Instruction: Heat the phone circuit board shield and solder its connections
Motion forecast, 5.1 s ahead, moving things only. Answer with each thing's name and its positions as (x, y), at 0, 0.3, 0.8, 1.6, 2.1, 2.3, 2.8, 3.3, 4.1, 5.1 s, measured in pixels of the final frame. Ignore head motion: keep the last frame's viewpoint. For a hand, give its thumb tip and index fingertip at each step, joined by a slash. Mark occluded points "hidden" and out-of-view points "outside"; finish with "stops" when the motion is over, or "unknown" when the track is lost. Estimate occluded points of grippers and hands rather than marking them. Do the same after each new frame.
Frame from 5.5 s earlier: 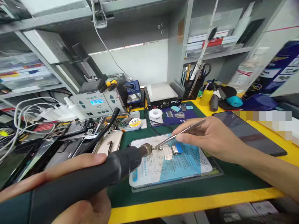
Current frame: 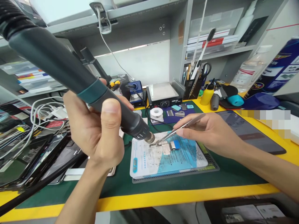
black hot air gun with teal ring: (96, 95) (101, 97) (103, 99) (92, 103) (82, 108) (79, 110) (69, 111) (71, 112) (73, 114) (70, 114)
metal tweezers: (181, 128) (182, 128) (182, 128) (181, 128) (179, 131) (178, 132) stops
left hand: (125, 106)/(110, 88) (127, 105)/(115, 90) (127, 111)/(113, 92) (120, 112)/(104, 94) (110, 119)/(95, 100) (104, 119)/(92, 100) (85, 112)/(84, 109) (87, 112)/(85, 110) (89, 115)/(86, 109) (90, 115)/(84, 109)
right hand: (175, 131)/(176, 134) (175, 131)/(176, 135) (175, 132)/(176, 134) (175, 132)/(175, 133) (173, 133)/(171, 134) (172, 134)/(171, 137) (170, 134)/(169, 136) stops

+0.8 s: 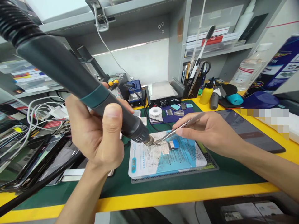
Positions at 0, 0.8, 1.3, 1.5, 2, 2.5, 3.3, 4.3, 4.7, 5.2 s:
black hot air gun with teal ring: (97, 98) (87, 102) (76, 108) (73, 110) (64, 111) (67, 112) (68, 114) (65, 113) (45, 113) (57, 110)
metal tweezers: (181, 127) (180, 128) (178, 130) (177, 131) (175, 131) (175, 132) (175, 132) (175, 132) (178, 126) (180, 123)
left hand: (123, 110)/(109, 91) (116, 111)/(100, 93) (106, 118)/(91, 99) (99, 118)/(87, 100) (81, 112)/(80, 109) (83, 112)/(81, 110) (85, 114)/(82, 108) (86, 114)/(81, 109) (67, 113)/(66, 108) (85, 114)/(75, 102)
right hand: (173, 131)/(175, 134) (174, 131)/(174, 133) (171, 132)/(170, 133) (171, 133)/(169, 137) (169, 134)/(168, 136) (168, 135)/(167, 137) (168, 135)/(168, 137) (168, 134)/(167, 137) (171, 127)/(172, 130) (174, 123)/(175, 129)

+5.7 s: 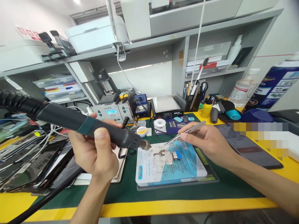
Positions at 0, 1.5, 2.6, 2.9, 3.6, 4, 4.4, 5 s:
black hot air gun with teal ring: (88, 126) outside outside outside outside outside outside outside
metal tweezers: (185, 133) hidden hidden hidden hidden hidden hidden (78, 144)
left hand: (99, 125)/(91, 116) outside outside outside outside outside outside outside
right hand: (179, 134)/(179, 139) (100, 131)/(102, 125) unknown

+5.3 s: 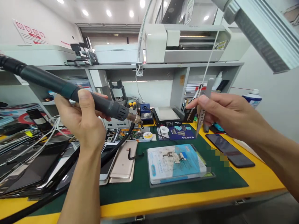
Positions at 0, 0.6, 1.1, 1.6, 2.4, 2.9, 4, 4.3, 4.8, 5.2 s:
black hot air gun with teal ring: (69, 90) (126, 108) (139, 114) (142, 116) (146, 117) (150, 118) (150, 117) (149, 116) (154, 116) (154, 116)
metal tweezers: (200, 121) (188, 141) (186, 144) (190, 145) (192, 142) (187, 143) stops
left hand: (85, 91)/(78, 92) (135, 112)/(129, 105) (148, 115)/(142, 112) (154, 117)/(145, 113) (153, 121)/(151, 114) (158, 120)/(157, 115) (158, 123)/(154, 115) (157, 122)/(151, 113) (162, 121)/(159, 113) (160, 122)/(157, 114)
right hand: (195, 100)/(186, 112) (185, 142)/(183, 143) (182, 147)/(180, 147) (185, 147)/(184, 147) (187, 145)/(187, 146) (183, 147)/(181, 146) stops

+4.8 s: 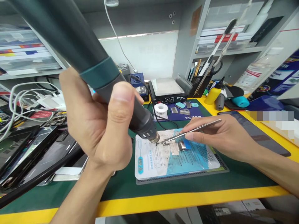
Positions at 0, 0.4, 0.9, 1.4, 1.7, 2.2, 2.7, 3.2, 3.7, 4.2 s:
left hand: (129, 89)/(121, 67) (121, 92)/(118, 71) (125, 90)/(121, 64) (123, 89)/(121, 67) (127, 89)/(122, 66) (128, 88)/(122, 64) (129, 86)/(128, 66) (126, 89)/(127, 64) (130, 88)/(129, 65) (132, 89)/(134, 65)

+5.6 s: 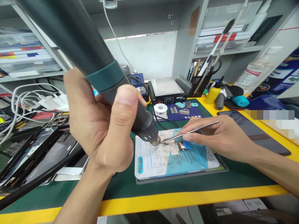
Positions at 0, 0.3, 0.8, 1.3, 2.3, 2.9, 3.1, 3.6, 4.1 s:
black hot air gun with teal ring: (106, 77) (106, 77) (107, 78) (108, 79) (96, 79) stops
left hand: (144, 96)/(129, 69) (138, 92)/(123, 64) (134, 96)/(126, 68) (139, 95)/(124, 73) (121, 89)/(117, 73) (123, 90)/(116, 71) (124, 90)/(119, 70) (138, 89)/(118, 70) (142, 90)/(124, 68)

